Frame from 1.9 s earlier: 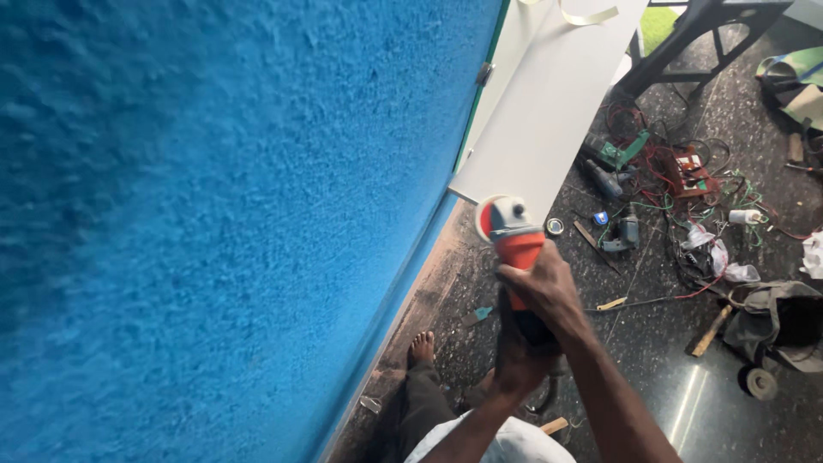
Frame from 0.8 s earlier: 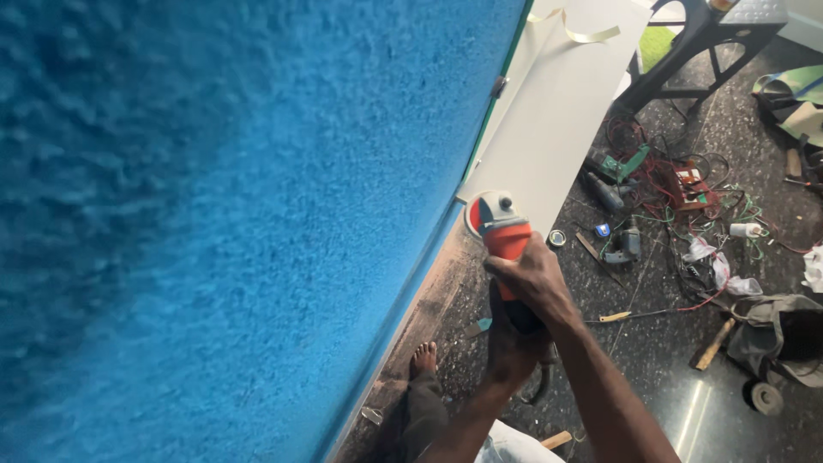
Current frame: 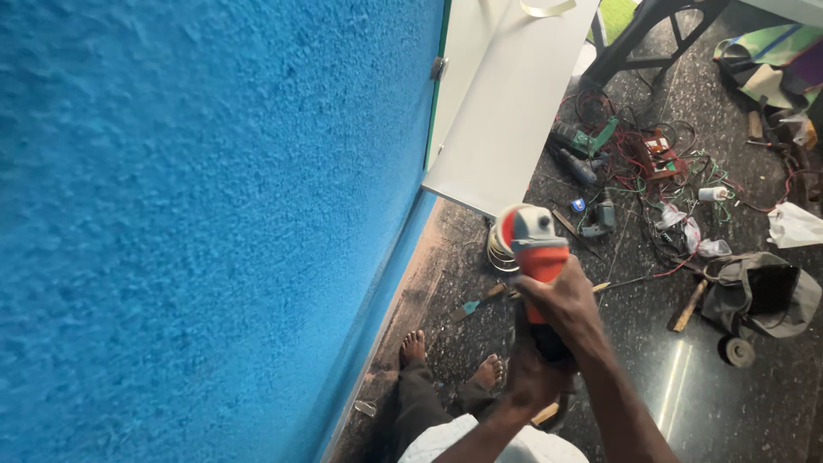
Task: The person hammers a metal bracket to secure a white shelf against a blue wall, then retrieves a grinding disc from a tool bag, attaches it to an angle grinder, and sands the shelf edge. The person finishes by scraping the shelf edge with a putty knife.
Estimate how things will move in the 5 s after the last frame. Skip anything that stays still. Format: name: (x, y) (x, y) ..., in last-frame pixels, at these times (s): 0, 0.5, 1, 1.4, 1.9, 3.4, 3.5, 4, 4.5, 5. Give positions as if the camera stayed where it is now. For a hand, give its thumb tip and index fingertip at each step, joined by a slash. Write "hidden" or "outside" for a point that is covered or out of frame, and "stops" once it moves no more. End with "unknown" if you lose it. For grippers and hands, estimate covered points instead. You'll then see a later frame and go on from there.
orange angle grinder: (543, 268) (493, 260) (493, 259) (541, 286) (469, 249) (472, 236) (470, 237) (473, 235) (467, 231) (476, 227)
left hand: (576, 349)/(537, 302) (531, 338)/(495, 298) (536, 346)/(510, 306) (564, 354)/(536, 314) (513, 328)/(466, 281) (511, 308)/(473, 266) (514, 306)/(479, 268) (521, 305)/(480, 265) (510, 296)/(477, 257) (522, 294)/(483, 252)
right hand: (513, 280)/(529, 263) (475, 273)/(505, 252) (475, 274)/(502, 254) (515, 295)/(539, 279) (455, 264)/(482, 246) (455, 252)/(471, 235) (455, 253)/(472, 235) (459, 252)/(475, 238) (452, 245)/(474, 229) (458, 241)/(477, 225)

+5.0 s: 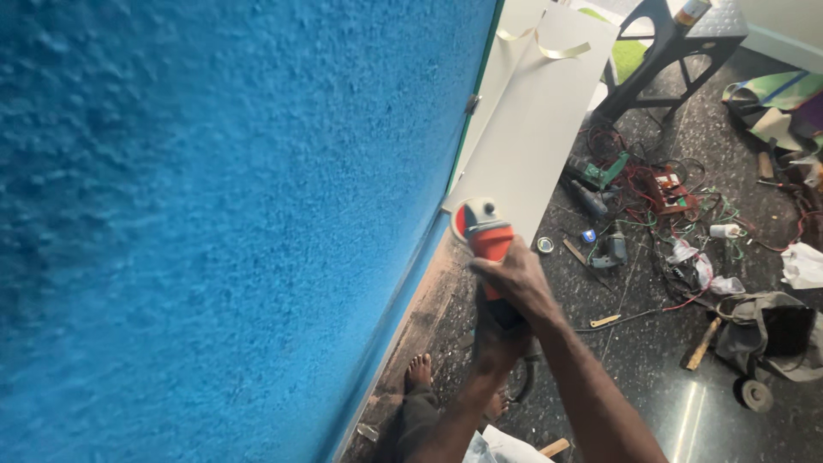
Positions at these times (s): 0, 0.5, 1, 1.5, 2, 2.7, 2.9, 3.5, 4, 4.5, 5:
orange angle grinder: (492, 251) (496, 244) (495, 243) (494, 247) (525, 266) (542, 286) (573, 301) (506, 284) (646, 352) (655, 349) (488, 270)
left hand: (536, 318)/(498, 275) (540, 312)/(502, 273) (540, 313)/(497, 269) (542, 315)/(498, 271) (559, 338)/(522, 296) (580, 358)/(552, 317) (600, 384)/(568, 331) (536, 362)/(506, 326) (525, 315)/(523, 289) (467, 252)/(472, 225) (533, 362)/(482, 306)
right hand: (475, 263)/(493, 249) (477, 259)/(492, 244) (474, 257)/(487, 246) (476, 261)/(488, 247) (500, 275)/(513, 258) (521, 295)/(543, 280) (544, 308)/(555, 293) (489, 292)/(520, 272) (616, 346)/(635, 334) (625, 346)/(641, 333) (472, 282)/(497, 266)

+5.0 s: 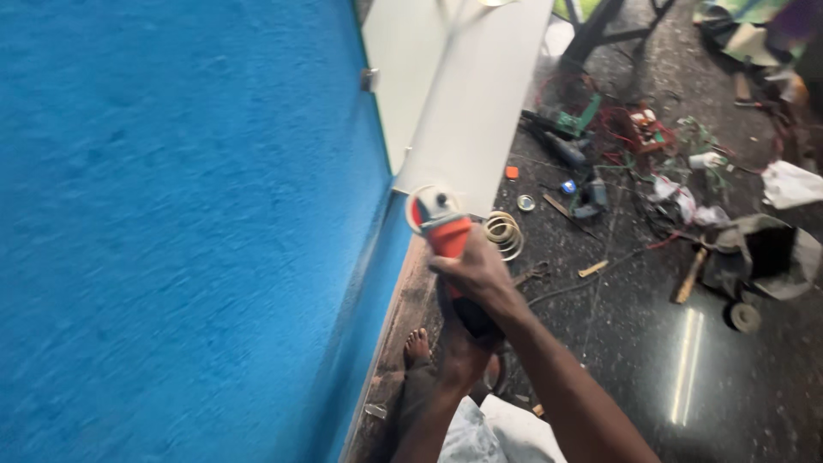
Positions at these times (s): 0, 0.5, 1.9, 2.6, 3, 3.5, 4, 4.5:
orange angle grinder: (450, 246) (539, 287) (469, 269) (701, 327) (819, 399) outside (762, 330) (682, 309)
left hand: (505, 331)/(451, 282) (574, 377)/(515, 316) (519, 319)/(481, 286) (646, 427)/(657, 361) (769, 457)/(763, 396) (818, 425)/(809, 361) (778, 426)/(788, 416) (496, 285)/(485, 269)
right hand: (433, 262)/(460, 240) (507, 295)/(530, 279) (458, 281)/(479, 255) (714, 327)/(705, 310) outside outside outside (676, 300)/(679, 289)

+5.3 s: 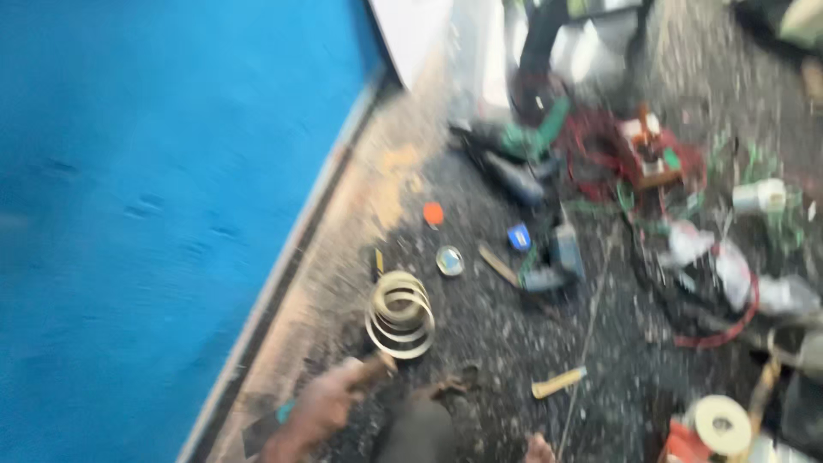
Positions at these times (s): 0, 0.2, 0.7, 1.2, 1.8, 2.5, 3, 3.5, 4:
orange angle grinder: (692, 444) (698, 425) (698, 425) (698, 425) (698, 425) (698, 425) hidden hidden hidden
teal putty knife with wooden handle: (315, 396) (325, 411) outside outside outside outside outside outside outside
left hand: (349, 385)/(364, 362) (383, 447)/(387, 426) unknown
right hand: (640, 428)/(656, 393) (547, 441)/(556, 368) unknown

